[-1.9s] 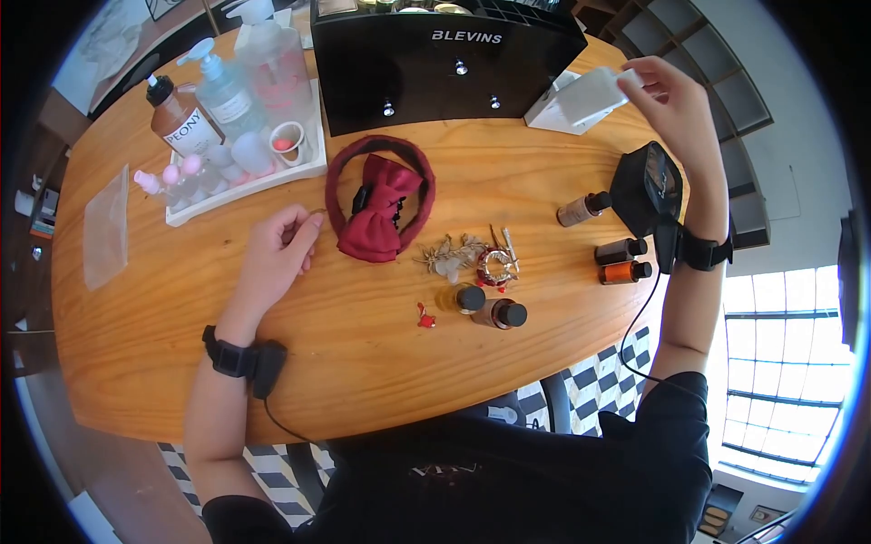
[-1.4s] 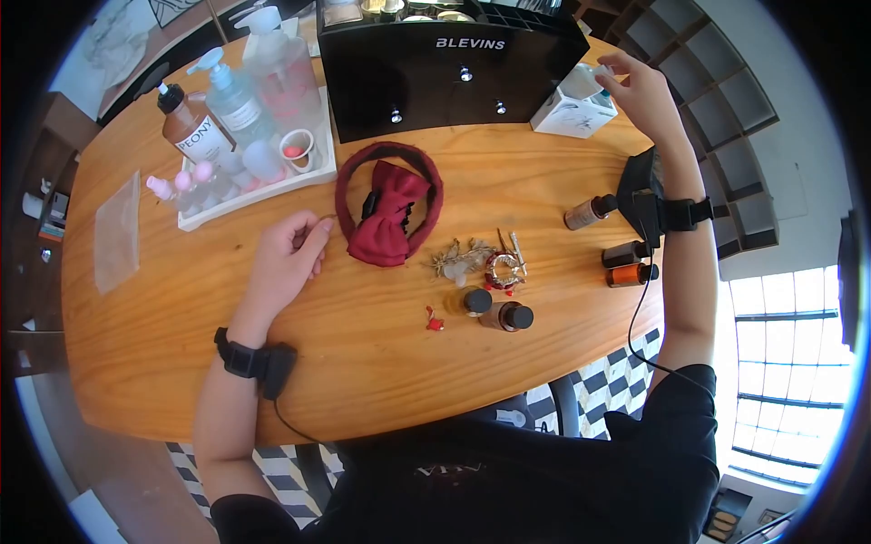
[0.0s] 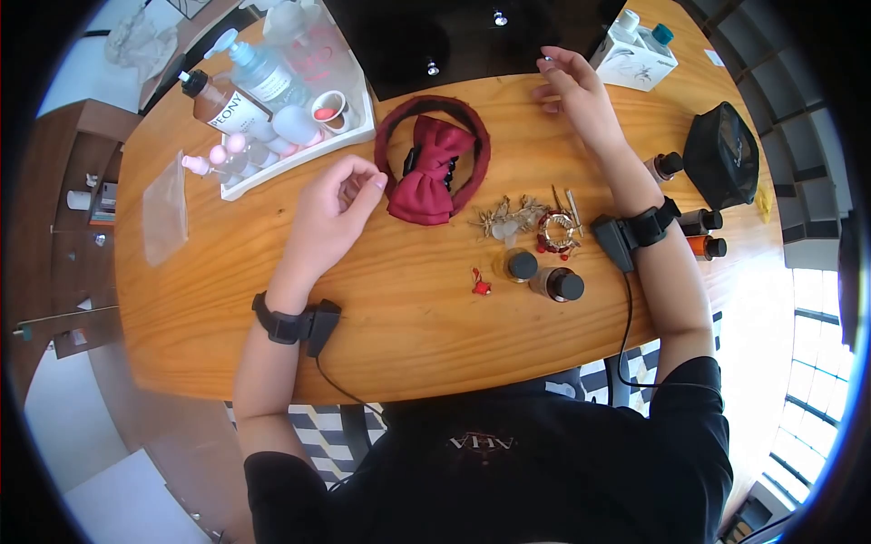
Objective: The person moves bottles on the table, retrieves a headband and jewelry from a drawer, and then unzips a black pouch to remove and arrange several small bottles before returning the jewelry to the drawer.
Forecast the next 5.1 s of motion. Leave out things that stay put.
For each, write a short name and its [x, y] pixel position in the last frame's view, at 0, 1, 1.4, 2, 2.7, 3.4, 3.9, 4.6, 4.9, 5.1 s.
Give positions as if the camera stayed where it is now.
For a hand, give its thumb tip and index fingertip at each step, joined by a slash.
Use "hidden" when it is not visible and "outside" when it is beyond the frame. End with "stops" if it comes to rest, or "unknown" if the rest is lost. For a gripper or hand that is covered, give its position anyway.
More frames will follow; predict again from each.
burgundy bow hair clip: [429, 170] [344, 196] [368, 201] [424, 215] [424, 215] [424, 215] [345, 199] [325, 210] stops
burgundy headband: [433, 147] [433, 147] [440, 151] [457, 129] [573, 94] [548, 64] [548, 64] hidden hidden hidden
black drawer with crystal knob: [547, 56] [556, 76] [558, 77] [561, 84] [575, 102] [563, 97] [555, 68] [542, 46] stops
left hand: [384, 179]/[377, 187] [355, 207]/[323, 178] [462, 179]/[420, 102] [484, 165]/[470, 68] [625, 111]/[573, 72] [501, 140]/[509, 116] [354, 223]/[338, 178] [339, 230]/[308, 178] [342, 235]/[308, 197] [339, 235]/[305, 200]
right hand: [546, 66]/[543, 53] [572, 111]/[564, 94] [571, 112]/[563, 100] [580, 129]/[569, 123] [580, 146]/[576, 140] [579, 147]/[574, 136] [569, 116]/[562, 90] [534, 72]/[537, 60] [456, 84]/[446, 73] [434, 72]/[424, 68]

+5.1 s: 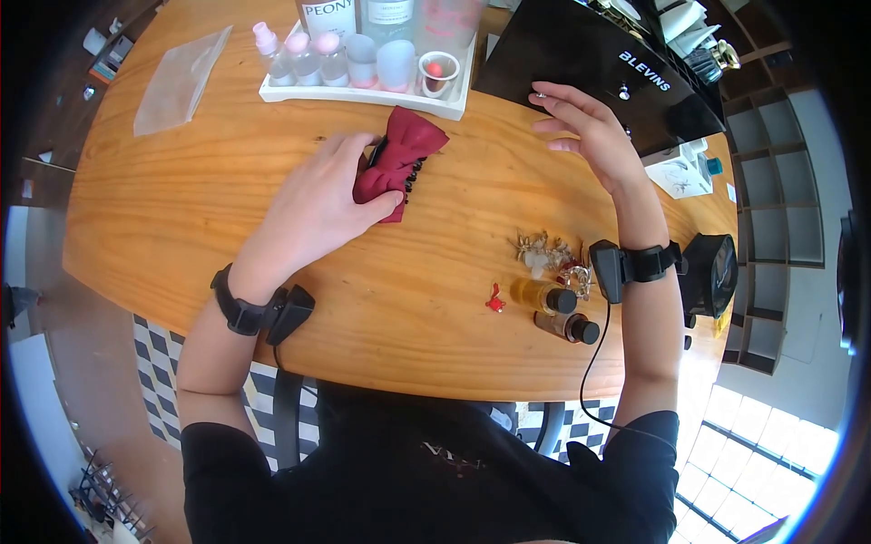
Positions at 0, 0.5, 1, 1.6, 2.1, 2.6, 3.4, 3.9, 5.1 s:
burgundy bow hair clip: [399, 163] [404, 155] [434, 127] [549, 108] [536, 88] [536, 88] hidden hidden hidden
black drawer with crystal knob: [536, 90] [541, 106] [548, 135] [562, 145] [554, 131] [551, 101] [552, 88] stops
black mesh zip pouch: [709, 275] [709, 275] [709, 275] [709, 275] [709, 275] [709, 275] [709, 275] [707, 274] [552, 160]
left hand: [393, 195]/[369, 142] [384, 173]/[376, 152] [400, 139]/[402, 125] [548, 104]/[538, 91] [469, 161]/[441, 186] [440, 176]/[422, 203] [433, 179]/[416, 202] [432, 178]/[417, 199] [462, 143]/[457, 145]
right hand: [552, 100]/[537, 89] [558, 151]/[536, 131] [553, 203]/[530, 176] [558, 204]/[534, 178] [553, 194]/[534, 168] [553, 133]/[536, 115] [645, 195]/[637, 142] [725, 283]/[729, 291] [606, 137]/[613, 114]

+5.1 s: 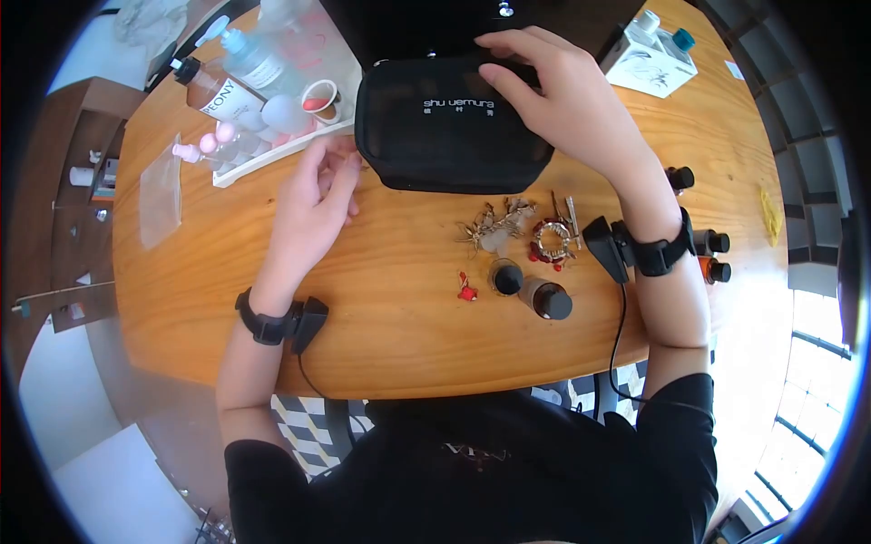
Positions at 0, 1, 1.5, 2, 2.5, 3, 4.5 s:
black mesh zip pouch: [453, 125] [449, 115] [437, 132] [462, 140] [436, 106] [489, 96] [476, 125]
left hand: [356, 159]/[358, 160] [332, 51]/[340, 36] [325, 34]/[317, 46] [406, 35]/[414, 35] [326, 6]/[334, 9] [355, 25]/[374, 21] [371, 70]/[364, 80]
right hand: [487, 71]/[487, 40] [505, 49]/[500, 35] [499, 68]/[494, 47] [480, 71]/[477, 45] [517, 8]/outside outside outside

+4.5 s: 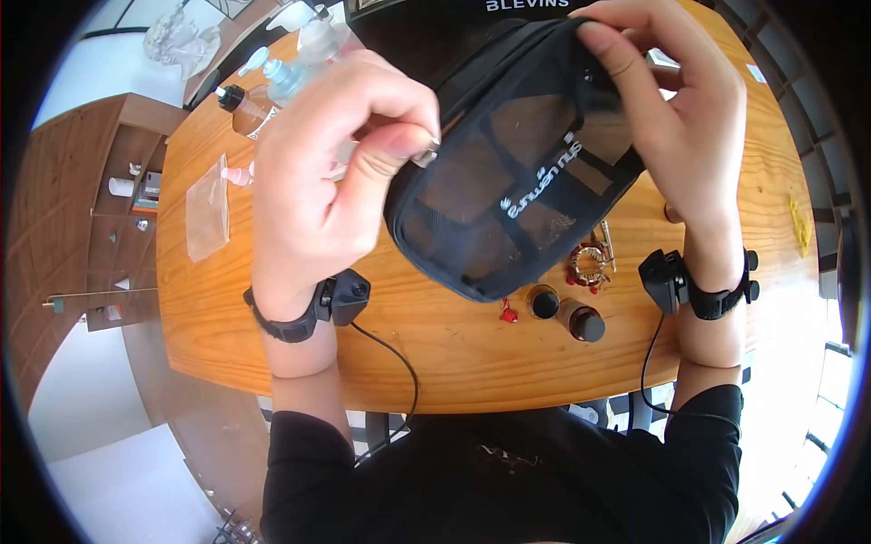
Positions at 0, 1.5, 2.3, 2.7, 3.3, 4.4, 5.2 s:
black mesh zip pouch: [514, 160] [528, 179] [533, 140] [547, 140] [601, 121] [450, 129] [538, 172]
left hand: [418, 120]/[413, 131] [444, 111]/[443, 114] [443, 109]/[437, 116] [446, 105]/[445, 106] [464, 132]/[461, 137] [405, 118]/[386, 54] [279, 92]/[395, 6]
right hand: [591, 28]/[597, 26] [531, 86]/[502, 61] [563, 55]/[522, 30] [561, 46]/[549, 23] outside [587, 54]/[603, 54] outside/[679, 18]

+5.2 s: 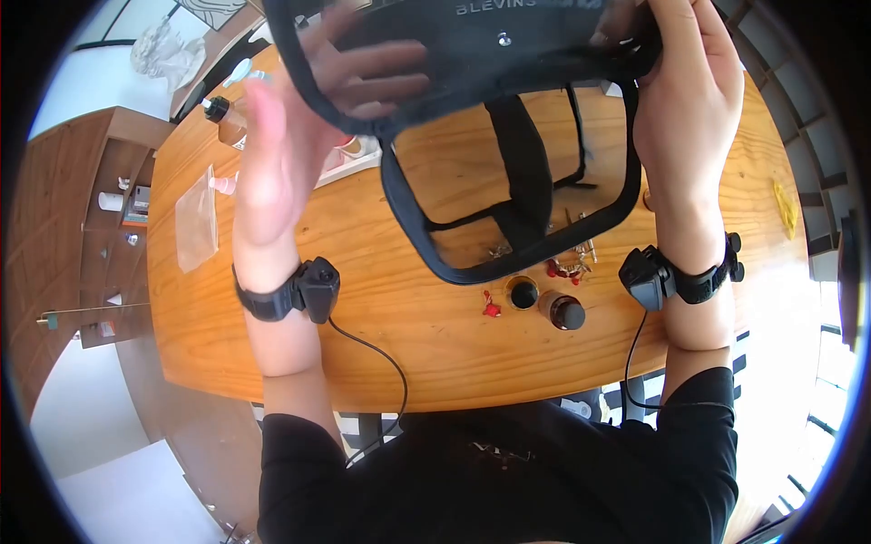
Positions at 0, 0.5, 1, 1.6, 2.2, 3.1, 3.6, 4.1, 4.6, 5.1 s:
black mesh zip pouch: [504, 156] [509, 152] [461, 182] [501, 152] [496, 151] [499, 158] stops
small beige bottle with black cap: [666, 199] [666, 199] [666, 199] [666, 199] [666, 199] [666, 199] [660, 175] [457, 181] stops
small dark bottle with black cap: [715, 245] [715, 245] [715, 245] [715, 245] [715, 245] [715, 245] [715, 245] [715, 245] [715, 245] [702, 202]
left hand: [264, 93]/[369, 14] [371, 86]/[354, 27] [326, 96]/[316, 71] [409, 104]/[395, 102] [430, 137]/[410, 105] [402, 128]/[419, 122] [407, 129]/[424, 126] [407, 131]/[422, 126] stops
right hand: outside/[633, 3] outside [555, 78]/[556, 51] [584, 57]/[585, 64] [794, 83]/[762, 57] [659, 146]/[653, 117] [677, 174]/[684, 163] [446, 163]/[460, 140] [721, 189]/[725, 162] [727, 201]/[733, 189]

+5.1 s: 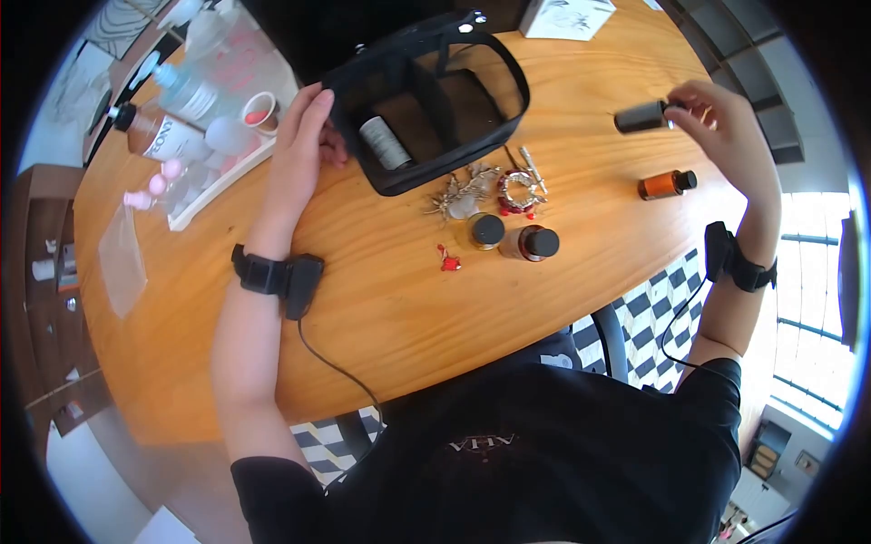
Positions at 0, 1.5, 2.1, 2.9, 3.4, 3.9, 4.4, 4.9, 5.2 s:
small dark bottle with black cap: [645, 117] [408, 133] stops
small orange bottle with black cap: [667, 185] [665, 182] [488, 100] [444, 115] [444, 115] [444, 115] [444, 115] [444, 115] hidden
small brown bottle with black cap: [529, 243] [529, 243] [529, 243] [524, 241] [503, 59] [437, 109] stops
small yellow bottle with black cap: [480, 233] [480, 233] [480, 233] [480, 233] [480, 233] [480, 233] [476, 234] [500, 43] [475, 61]
right hand: [670, 113]/[673, 103] [678, 167]/[686, 168] [488, 82]/[497, 63] [545, 251]/[540, 219] [549, 71]/[545, 37] [481, 89]/[493, 71] [480, 253]/[478, 212] [499, 42]/[513, 20] [469, 55]/[475, 36]

